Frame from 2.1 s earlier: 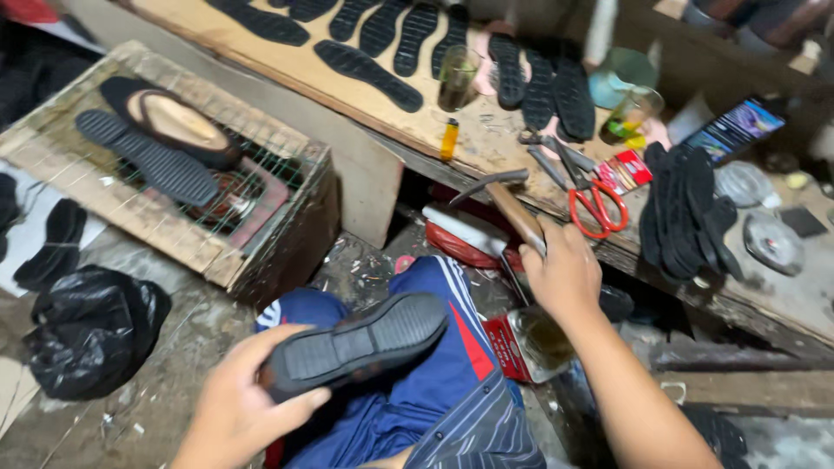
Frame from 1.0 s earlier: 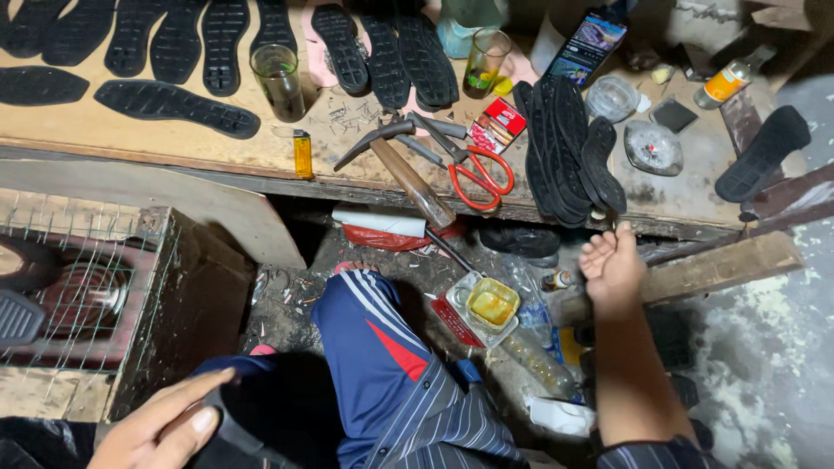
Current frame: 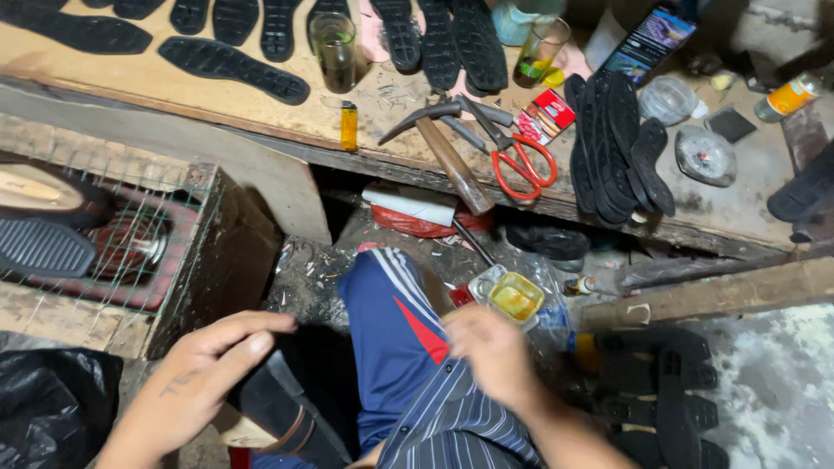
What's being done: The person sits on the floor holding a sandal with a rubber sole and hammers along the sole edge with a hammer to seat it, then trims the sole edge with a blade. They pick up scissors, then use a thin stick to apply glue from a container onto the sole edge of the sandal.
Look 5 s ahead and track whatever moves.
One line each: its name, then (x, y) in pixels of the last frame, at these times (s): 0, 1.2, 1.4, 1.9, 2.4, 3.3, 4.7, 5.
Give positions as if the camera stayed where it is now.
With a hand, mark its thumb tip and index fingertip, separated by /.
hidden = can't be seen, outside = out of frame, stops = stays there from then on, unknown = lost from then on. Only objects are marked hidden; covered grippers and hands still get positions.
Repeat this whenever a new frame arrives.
black sandal with brown strap on a last: (293, 404) (252, 423) (254, 423) (230, 421) (330, 414) (322, 403) stops
thin wooden stick: hidden (306, 318) (294, 327) (323, 309) (337, 278) hidden outside outside
red-handled scissors: (513, 155) (513, 155) (513, 155) (513, 155) (513, 155) (513, 145) (380, 303) (375, 309)
left hand: (263, 343)/(286, 331) (206, 351)/(231, 338) (191, 364)/(219, 348) (148, 418)/(140, 396) (244, 426)/(237, 415) (277, 380)/(296, 375) (292, 342)/(306, 317) (291, 345)/(299, 325)
right hand: (463, 325)/(451, 325) (387, 301)/(379, 297) (384, 310)/(374, 305) (424, 283)/(421, 294) (423, 268)/(420, 276) (519, 166)/(536, 151) (396, 340)/(388, 279) (386, 346)/(384, 287)

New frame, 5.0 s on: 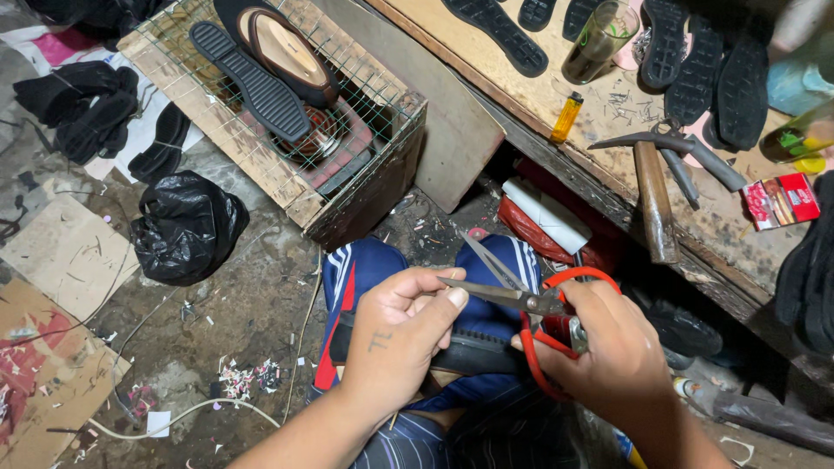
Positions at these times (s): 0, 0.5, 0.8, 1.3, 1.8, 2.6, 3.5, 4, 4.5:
thin wooden stick: (394, 419) hidden hidden hidden (486, 321) (394, 413) (427, 330) (426, 329) (419, 398)
red-handled scissors: (541, 305) (539, 309) (541, 306) (577, 280) (558, 264) (535, 296) (552, 271) (539, 279) (572, 245)
left hand: (459, 296)/(465, 281) (455, 296)/(459, 294) (455, 291)/(457, 292) (460, 282)/(459, 287) (492, 331)/(478, 313) (453, 288)/(459, 271) (454, 264)/(457, 251) (448, 265)/(447, 250) (458, 269)/(459, 259)
right hand: (528, 342)/(558, 289) (530, 343)/(562, 293) (533, 339)/(565, 293) (555, 313)/(595, 281) (506, 321)/(525, 273) (520, 331)/(554, 284) (535, 316)/(574, 262) (525, 314)/(562, 262) (548, 282)/(586, 241)

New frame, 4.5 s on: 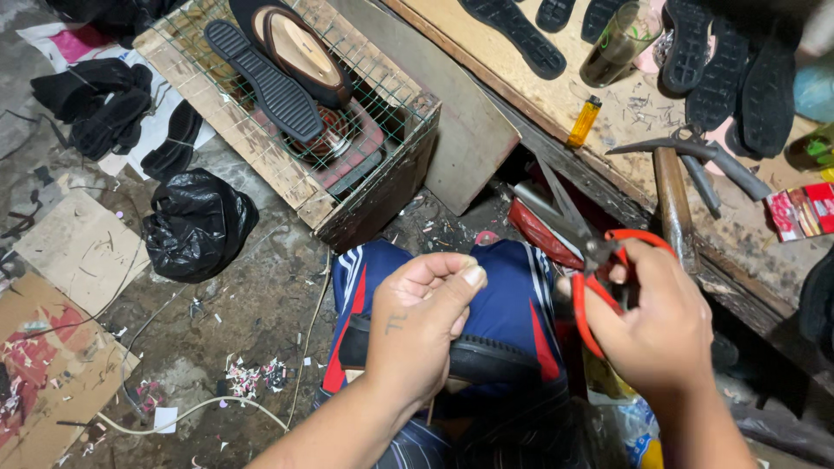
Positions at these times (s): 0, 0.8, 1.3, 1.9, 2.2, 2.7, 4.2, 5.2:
thin wooden stick: (431, 406) (443, 344) (445, 336) (503, 287) (510, 302) (505, 305) (406, 307) (431, 307)
red-handled scissors: (593, 254) (553, 286) (558, 286) (600, 269) (592, 263) (688, 242) (765, 217) (765, 217)
light blue plastic container: (816, 86) (816, 86) (816, 86) (816, 86) (816, 86) (816, 86) outside (744, 168)
left hand: (473, 275)/(474, 265) (458, 260)/(457, 252) (460, 267)/(465, 248) (509, 301)/(503, 281) (512, 311)/(511, 299) (503, 322)/(506, 308) (356, 266)/(361, 260) (387, 267)/(390, 260)
right hand: (565, 290)/(606, 249) (529, 316)/(573, 274) (547, 321)/(579, 274) (545, 316)/(565, 271) (532, 303)/(555, 258) (646, 240)/(681, 227) outside (712, 225)/(728, 216)

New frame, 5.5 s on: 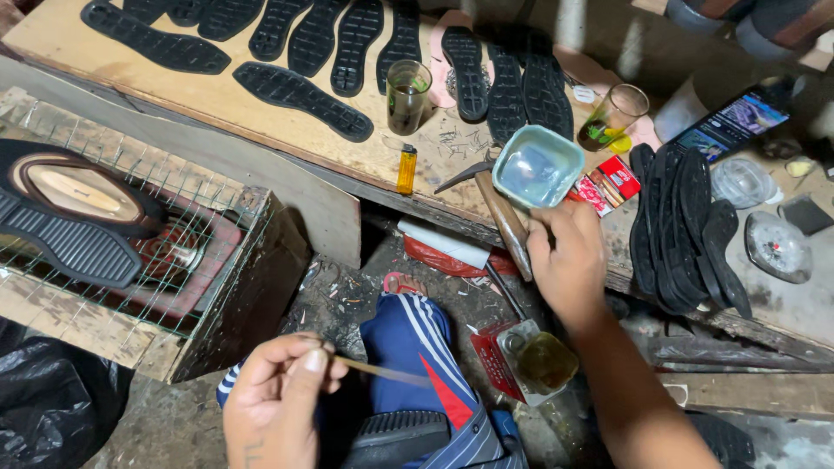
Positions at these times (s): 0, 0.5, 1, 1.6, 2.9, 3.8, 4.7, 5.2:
black sandal with brown strap on a last: (384, 438) (384, 438) (384, 438) (384, 438) (384, 438) (384, 438) (384, 438) (336, 444)
thin wooden stick: (371, 369) (598, 266) (630, 168) (555, 328) (552, 348) (625, 248) (583, 228) (599, 218)
light blue plastic container: (537, 168) (545, 161) (544, 176) (441, 299) (451, 347) (566, 204) (553, 192) (553, 192)
left hand: (312, 357)/(314, 346) (436, 346)/(439, 334) (389, 348)/(400, 346) (425, 357)/(409, 296) (388, 357)/(400, 314) (259, 429)/(243, 398) (274, 419)/(259, 391) (216, 443)/(203, 428)
right hand: (533, 229)/(537, 219) (522, 263)/(500, 266) (590, 177)/(595, 177) (495, 323)/(503, 308) (508, 359)/(502, 346) (591, 234)/(583, 239) (565, 251)/(553, 245) (603, 241)/(600, 228)

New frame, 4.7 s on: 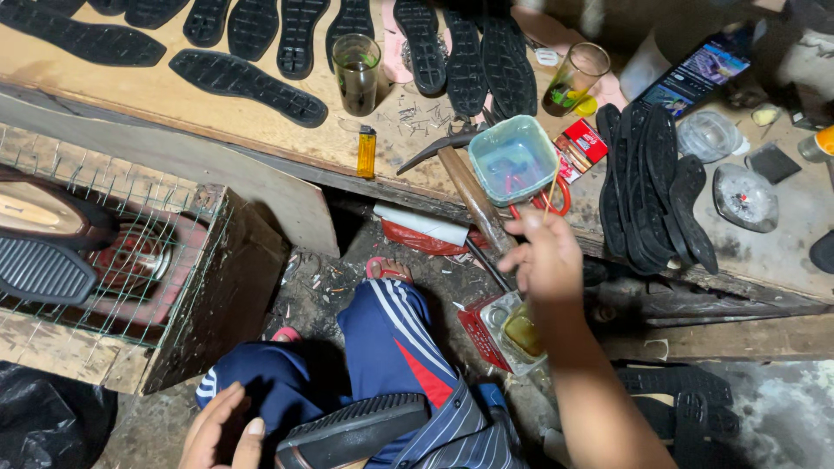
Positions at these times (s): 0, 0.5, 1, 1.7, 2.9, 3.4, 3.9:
black sandal with brown strap on a last: (354, 430) (328, 432) (326, 433) (338, 425) stops
thin wooden stick: (550, 195) (564, 184) (553, 189) (500, 262) (514, 126) (525, 120) (544, 107)
left hand: (258, 416)/(240, 390) (205, 444)/(191, 431) (204, 447)/(198, 439) (408, 363)/(408, 361) unknown
right hand: (534, 221)/(523, 216) (570, 206)/(566, 194) (581, 159)/(581, 130) (473, 296)/(484, 272) (495, 160)/(499, 149) (502, 155)/(508, 144) (512, 146)/(518, 138)

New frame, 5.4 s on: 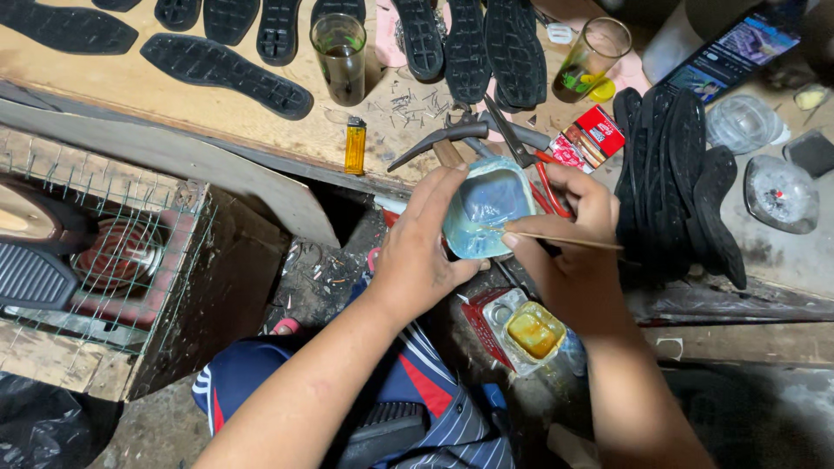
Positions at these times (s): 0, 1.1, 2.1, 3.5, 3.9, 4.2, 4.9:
black sandal with brown strap on a last: (380, 434) (380, 434) (333, 434) outside outside stops
thin wooden stick: (554, 238) (571, 244) (460, 274) (375, 336) (368, 342) (380, 344) (415, 371)
light blue plastic container: (489, 208) (496, 208) (475, 181) stops
left hand: (481, 270)/(463, 168) (493, 263)/(465, 161) (224, 442)/(208, 414) (235, 443)/(299, 373) (265, 411)/(325, 376) (257, 408)/(316, 382) (259, 415)/(318, 396)
right hand: (511, 241)/(513, 225) (518, 236)/(524, 218) (447, 283)/(444, 279) (379, 350)/(366, 335) (366, 372)/(351, 351) (348, 390)/(347, 365) (340, 413)/(343, 395)

